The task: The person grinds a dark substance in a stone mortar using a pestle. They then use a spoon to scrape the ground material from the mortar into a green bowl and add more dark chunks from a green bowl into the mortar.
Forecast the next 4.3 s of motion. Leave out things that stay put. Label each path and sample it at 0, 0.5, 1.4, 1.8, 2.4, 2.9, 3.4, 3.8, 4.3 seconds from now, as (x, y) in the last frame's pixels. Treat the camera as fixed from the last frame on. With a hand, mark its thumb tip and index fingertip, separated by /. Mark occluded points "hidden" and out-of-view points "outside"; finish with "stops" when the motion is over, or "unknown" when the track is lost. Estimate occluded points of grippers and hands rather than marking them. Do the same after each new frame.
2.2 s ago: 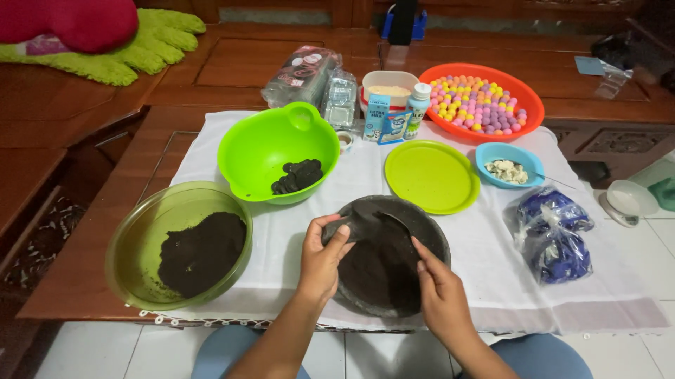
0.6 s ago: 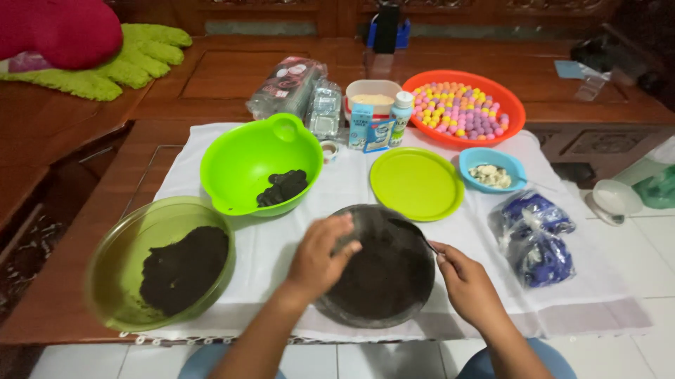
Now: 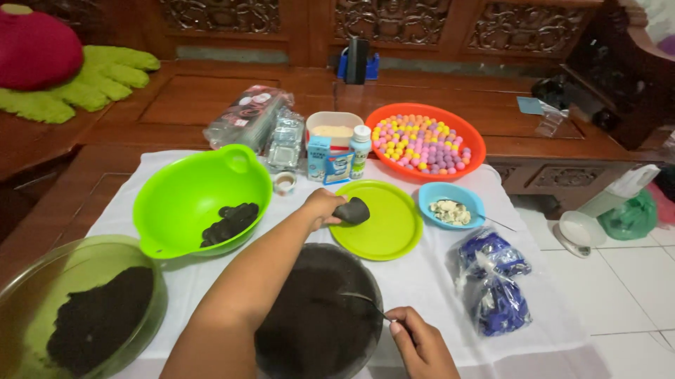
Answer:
metal spoon: (366, 300) (361, 302) (364, 274) (361, 265) (333, 238) (79, 204) (30, 238) (95, 268) (94, 232)
round stone mortar: (314, 313) (314, 313) (315, 314) (316, 317) (289, 337) (13, 330) outside outside outside
left hand: (347, 196)/(337, 197) (347, 198)/(334, 200) (248, 270)/(265, 282) (253, 273)/(268, 276) (205, 332)/(248, 315) outside outside outside outside
right hand: (392, 325)/(387, 323) (390, 327)/(384, 328) (379, 303)/(382, 316) (374, 300)/(380, 312) (358, 267)/(366, 287) (124, 227)/(137, 237) (69, 234)/(86, 229) (129, 257)/(138, 252) (120, 231)/(121, 229)

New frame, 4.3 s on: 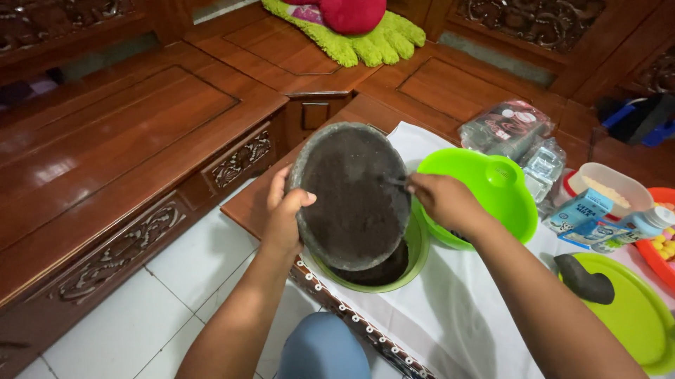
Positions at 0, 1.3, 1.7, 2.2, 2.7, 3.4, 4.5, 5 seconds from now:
metal spoon: (392, 181) (389, 193) (383, 203) (369, 158) (359, 167) (349, 204) (351, 218) (342, 234)
right hand: (412, 191)/(410, 189) (414, 194)/(407, 188) (408, 210)/(399, 208) (385, 169)/(386, 170) (378, 174)/(378, 174) (373, 198)/(376, 203) (378, 211)/(377, 215) (372, 270)/(365, 261)

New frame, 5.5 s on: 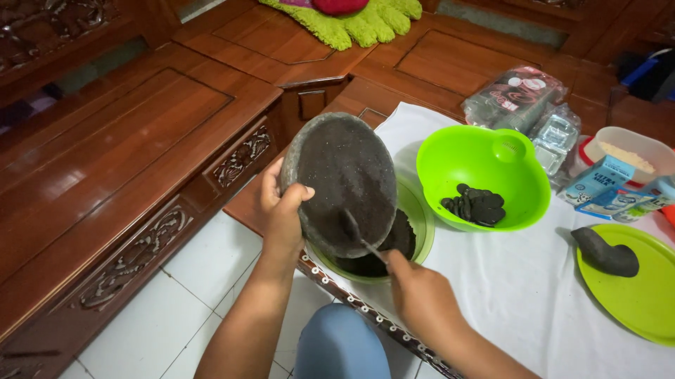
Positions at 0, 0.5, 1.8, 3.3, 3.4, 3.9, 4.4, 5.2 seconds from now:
metal spoon: (361, 237) (365, 243) (382, 231) (375, 201) (370, 184) (383, 185) (368, 153) (371, 158)
round stone mortar: (340, 185) (339, 187) (331, 190) (332, 197) (334, 198) (333, 195) (341, 200) (344, 201)
left hand: (306, 192)/(292, 158) (305, 191)/(292, 158) (296, 197)/(281, 162) (299, 199)/(279, 162) (300, 201)/(279, 161) (296, 199)/(279, 159) (303, 204)/(285, 164) (306, 204)/(290, 165)
right hand: (401, 285)/(389, 266) (413, 286)/(397, 264) (430, 271)/(417, 250) (413, 218)/(410, 213) (415, 190)/(410, 185) (427, 178)/(418, 178) (387, 156)/(380, 152) (395, 156)/(393, 156)

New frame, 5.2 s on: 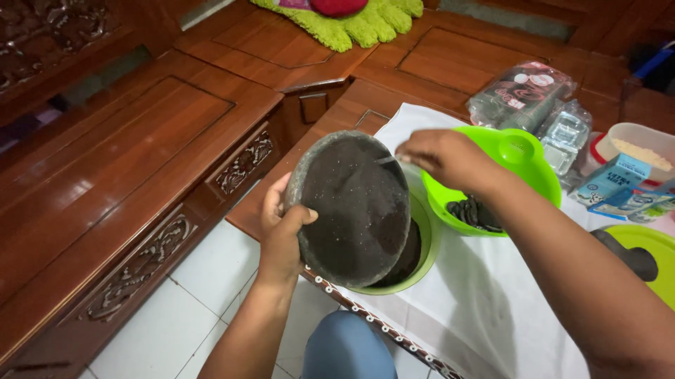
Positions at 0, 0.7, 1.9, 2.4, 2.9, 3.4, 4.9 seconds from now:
metal spoon: (374, 163) (356, 144) (390, 217) (391, 223) (386, 214) (377, 221) (393, 242)
round stone mortar: (348, 208) (350, 211) (338, 205) (338, 204) (334, 202) stops
left hand: (309, 213)/(292, 174) (311, 217)/(294, 176) (302, 212)/(282, 171) (303, 211)/(279, 165) (295, 210)/(270, 163) (298, 210)/(272, 163) (300, 205)/(275, 160)
right hand: (399, 161)/(397, 160) (390, 132)/(389, 131) (442, 214)/(430, 210) (425, 215)/(417, 219) (417, 205)/(411, 208) (401, 211)/(402, 216) (421, 228)/(424, 238)

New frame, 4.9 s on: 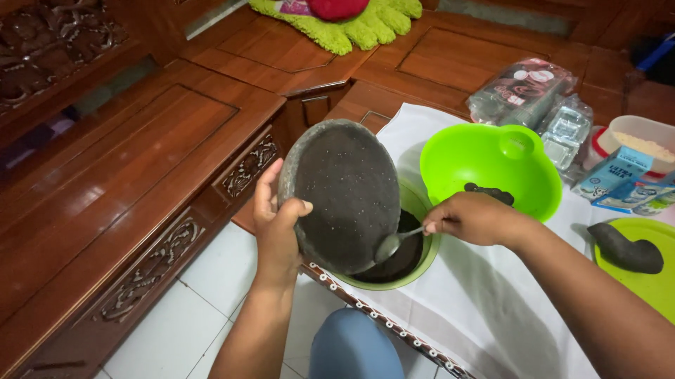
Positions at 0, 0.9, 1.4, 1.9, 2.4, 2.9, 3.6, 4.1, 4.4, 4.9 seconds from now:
metal spoon: (397, 240) (368, 176) (360, 224) (344, 232) (376, 251) (396, 239) (392, 238) (423, 204) (458, 193) (634, 299)
round stone mortar: (339, 197) (349, 203) (348, 203) (345, 200) (344, 201) (341, 203) (340, 204) (332, 208) (367, 241) (552, 337)
left hand: (304, 204)/(280, 161) (311, 208)/(288, 164) (311, 208)/(288, 164) (314, 206)/(292, 165) (314, 207)/(293, 165) (309, 208)/(286, 168) (303, 210)/(280, 167) (291, 221)/(262, 177) (315, 250)/(288, 192) (498, 315)/(482, 257)
right hand: (424, 226)/(428, 235) (382, 170)/(379, 174) (395, 215)/(384, 216) (392, 286)/(373, 242) (431, 296)/(403, 257) (445, 279)/(424, 247) (446, 272)/(424, 246) (453, 237)/(443, 226) (479, 236)/(465, 252) (642, 349)/(629, 370)

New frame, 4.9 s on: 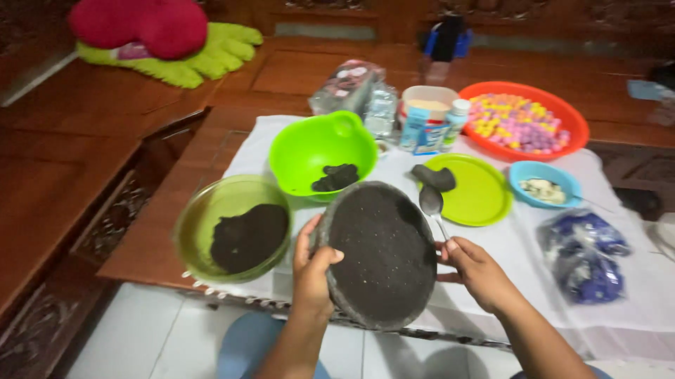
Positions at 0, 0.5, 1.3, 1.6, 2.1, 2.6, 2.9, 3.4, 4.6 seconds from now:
metal spoon: (435, 210) (485, 225) (464, 232) (448, 245) (477, 230) (498, 227) (498, 230) (482, 234) hidden
round stone mortar: (377, 255) (428, 260) (419, 257) stops
bright green plastic bowl: (323, 156) (323, 156) (323, 156) (323, 156) (341, 149) (396, 176) (418, 197) (421, 199) (474, 252)
pile of dark cookies: (335, 178) (335, 178) (335, 178) (335, 178) (339, 174) (384, 200) (394, 211) (405, 241) hidden
left hand: (337, 254)/(321, 216) (385, 243)/(379, 220) (351, 214)/(357, 220) (333, 188)/(332, 199) (335, 196)/(325, 175) (353, 224)/(355, 203) (360, 239)/(343, 194) (361, 245)/(349, 211) (389, 258)/(371, 219)
right hand: (448, 242)/(447, 260) (493, 258)/(486, 273) (480, 264)/(473, 282) (483, 268)/(482, 269) (494, 258)/(484, 263) (509, 255)/(493, 262) (510, 258)/(493, 265) (499, 263)/(485, 270) (495, 313)/(497, 317)

